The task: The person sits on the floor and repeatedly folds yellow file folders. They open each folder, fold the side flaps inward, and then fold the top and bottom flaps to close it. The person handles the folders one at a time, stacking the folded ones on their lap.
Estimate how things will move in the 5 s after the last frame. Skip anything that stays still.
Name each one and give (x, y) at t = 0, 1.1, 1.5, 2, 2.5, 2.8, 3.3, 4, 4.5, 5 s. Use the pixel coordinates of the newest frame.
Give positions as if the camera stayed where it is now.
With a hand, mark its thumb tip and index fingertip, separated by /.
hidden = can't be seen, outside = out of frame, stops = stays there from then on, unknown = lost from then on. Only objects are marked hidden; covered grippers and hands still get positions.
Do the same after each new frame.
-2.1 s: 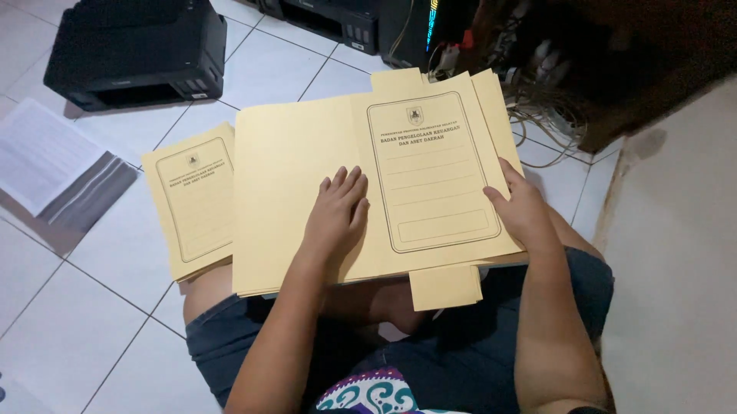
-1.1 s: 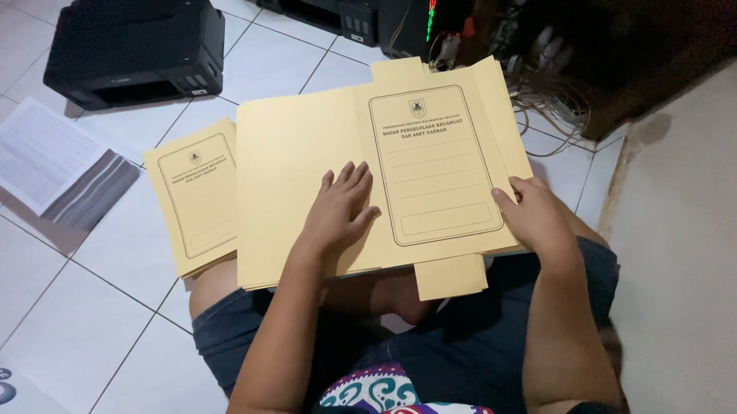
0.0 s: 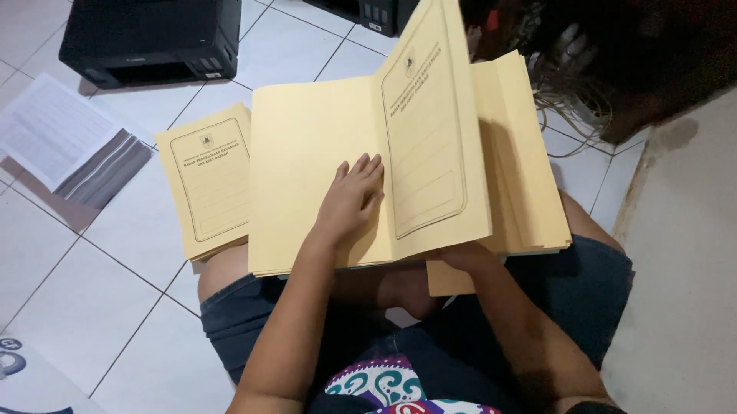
left hand: (383, 196)/(384, 164) (270, 203)/(263, 201) (271, 201)/(264, 201) (421, 162)/(409, 138) (416, 164)/(403, 135) (413, 164)/(402, 135) (411, 165)/(398, 134) (407, 166)/(397, 137) stops
right hand: (402, 239)/(419, 227) (509, 203)/(534, 174) (524, 197)/(535, 173) (534, 189)/(538, 176) (524, 187)/(541, 164) (499, 175)/(520, 147) (494, 131)/(511, 98) (462, 182)/(471, 125) (459, 271)/(471, 181) (468, 276)/(451, 191)

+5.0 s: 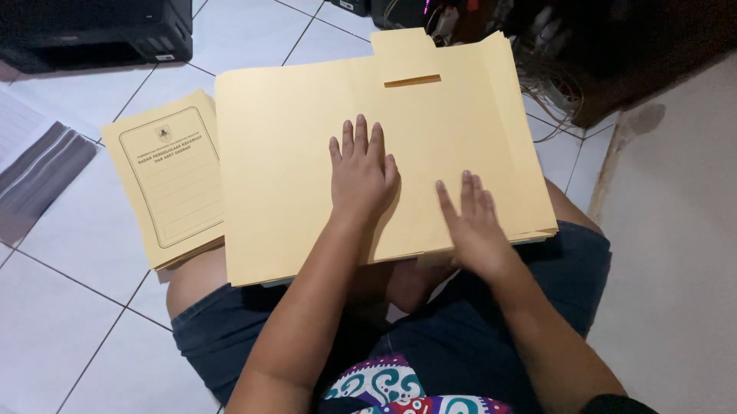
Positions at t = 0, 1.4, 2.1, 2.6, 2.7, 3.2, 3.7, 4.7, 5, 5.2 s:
yellow file folder: (368, 161) (375, 164) (375, 167) (366, 164) (367, 164) (366, 163) (375, 159) (378, 158) (378, 128) (378, 120)
stack of unfolded yellow folders: (378, 168) (378, 168) (378, 168) (378, 168) (378, 168) (378, 168) (378, 168) (384, 164) (383, 133) (383, 124)
left hand: (389, 160)/(375, 129) (375, 160)/(362, 129) (383, 160)/(363, 126) (381, 161)/(361, 128) (380, 160)/(360, 127) (392, 202)/(379, 168) (380, 207)/(371, 174) (375, 227)/(394, 201) (360, 203)/(386, 173) (357, 194)/(384, 162)
right hand: (455, 270)/(435, 186) (393, 82)/(411, 46) (373, 63)/(390, 56) (458, 87)/(477, 54) (469, 109)/(489, 74) (489, 173)/(503, 144) (347, 135)/(351, 99) (498, 231)/(488, 174) (486, 196)/(471, 146) (482, 183)/(466, 135)

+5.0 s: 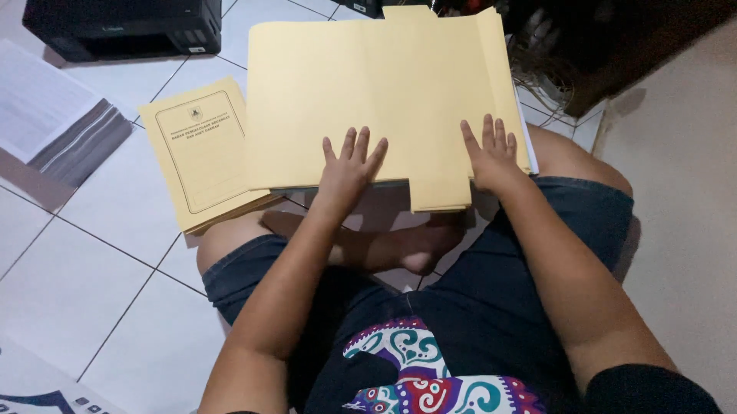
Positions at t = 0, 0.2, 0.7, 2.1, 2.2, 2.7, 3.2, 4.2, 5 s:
yellow file folder: (380, 101) (380, 93) (380, 86) (364, 101) (367, 102) (401, 118) (396, 109) (402, 105) (393, 105)
stack of unfolded yellow folders: (385, 106) (385, 99) (387, 95) (372, 102) (374, 104) (407, 119) (399, 109) (405, 103) (391, 91)
left hand: (362, 170)/(386, 140) (359, 163)/(384, 131) (356, 157)/(380, 122) (240, 134)/(233, 135) (240, 134)/(233, 137) (282, 143)/(278, 152) (284, 131)/(271, 106) (304, 120)/(283, 113) (357, 137)/(338, 110)
right hand: (482, 170)/(467, 122) (478, 158)/(463, 111) (481, 154)/(460, 101) (496, 144)/(492, 142) (497, 146)/(493, 142) (540, 165)/(529, 160) (419, 167)/(433, 131) (430, 142)/(441, 118) (389, 148)/(390, 121)

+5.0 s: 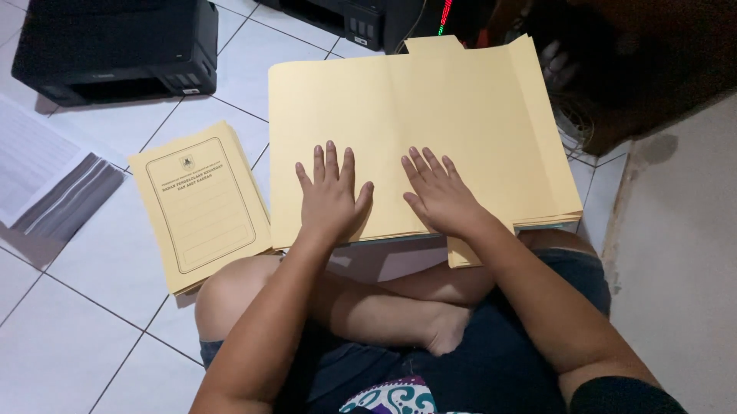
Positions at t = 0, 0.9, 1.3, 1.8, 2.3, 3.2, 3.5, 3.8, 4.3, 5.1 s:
yellow file folder: (408, 147) (424, 125) (424, 125) (424, 125) (424, 125) hidden hidden hidden hidden hidden
stack of unfolded yellow folders: (412, 152) (412, 152) (412, 152) (412, 152) (412, 152) (412, 152) (412, 152) (412, 152) (427, 166) (433, 178)
yellow file folder: (200, 206) (208, 184) (202, 178) (193, 177) (292, 95) (426, 165) (426, 158) (418, 157) (414, 159) (411, 175)
left hand: (371, 185)/(348, 154) (195, 219)/(171, 226) (179, 211)/(156, 227) (143, 214)/(134, 200) (218, 203)/(215, 177) (436, 226)/(425, 179) (437, 233)/(424, 176) (420, 219)/(402, 164) (289, 182)/(281, 186) (421, 199)/(418, 167)
right hand: (405, 194)/(405, 163) (242, 213)/(247, 213) (241, 205)/(262, 180) (229, 206)/(245, 179) (397, 152)/(396, 119) (577, 207)/(577, 169) (574, 205)/(581, 171) (586, 187)/(600, 172) (567, 186)/(565, 171) (548, 200)/(576, 170)

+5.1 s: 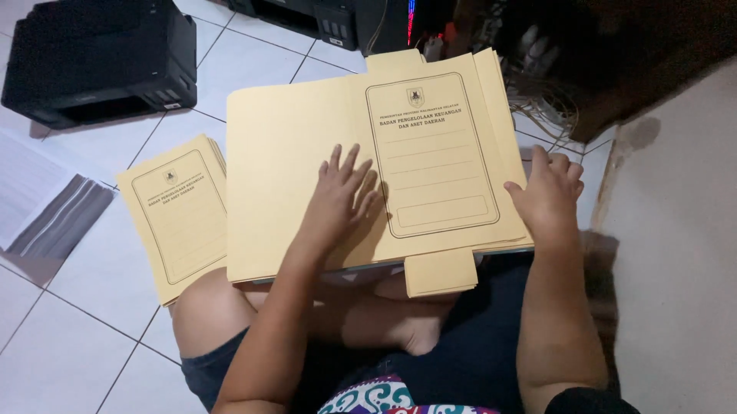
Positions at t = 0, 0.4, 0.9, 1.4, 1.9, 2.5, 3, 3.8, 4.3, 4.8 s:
left hand: (373, 193)/(368, 162) (395, 220)/(387, 178) (398, 226)/(389, 179) (398, 225)/(388, 177) (377, 209)/(369, 170) (377, 210)/(370, 171) (370, 213)/(369, 173) (375, 211)/(371, 173) (361, 203)/(358, 166) (214, 184)/(209, 173)
right hand: (506, 185)/(532, 153) (488, 188)/(516, 167) (498, 178)/(510, 161) (506, 181)/(519, 144) (521, 178)/(521, 140) (559, 141)/(513, 145) (534, 175)/(518, 173) (488, 180)/(486, 143) (364, 245)/(362, 211) (357, 251)/(370, 204)

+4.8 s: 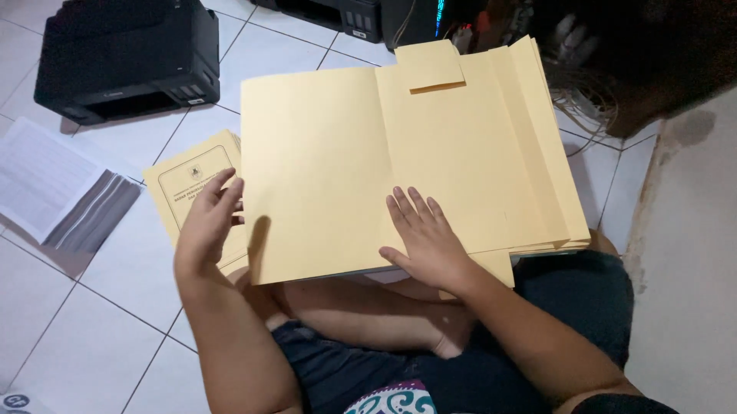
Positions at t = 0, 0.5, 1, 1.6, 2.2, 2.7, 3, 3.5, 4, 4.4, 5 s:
left hand: (236, 180)/(230, 169) (334, 185)/(316, 157) (405, 200)/(394, 170) (404, 200)/(393, 169) (405, 202)/(390, 166) (400, 196)/(376, 161) (398, 194)/(375, 158) (398, 192)/(375, 158) (399, 193)/(377, 161) (400, 194)/(379, 162) (402, 201)/(379, 164)
right hand: (378, 249)/(391, 202) (381, 245)/(387, 201) (470, 184)/(490, 157) (513, 177)/(526, 145) (492, 114)/(503, 79) (492, 114)/(508, 78) (483, 75)/(499, 45) (472, 144)/(469, 107) (475, 268)/(484, 184) (474, 277)/(464, 188) (406, 122)/(444, 87)

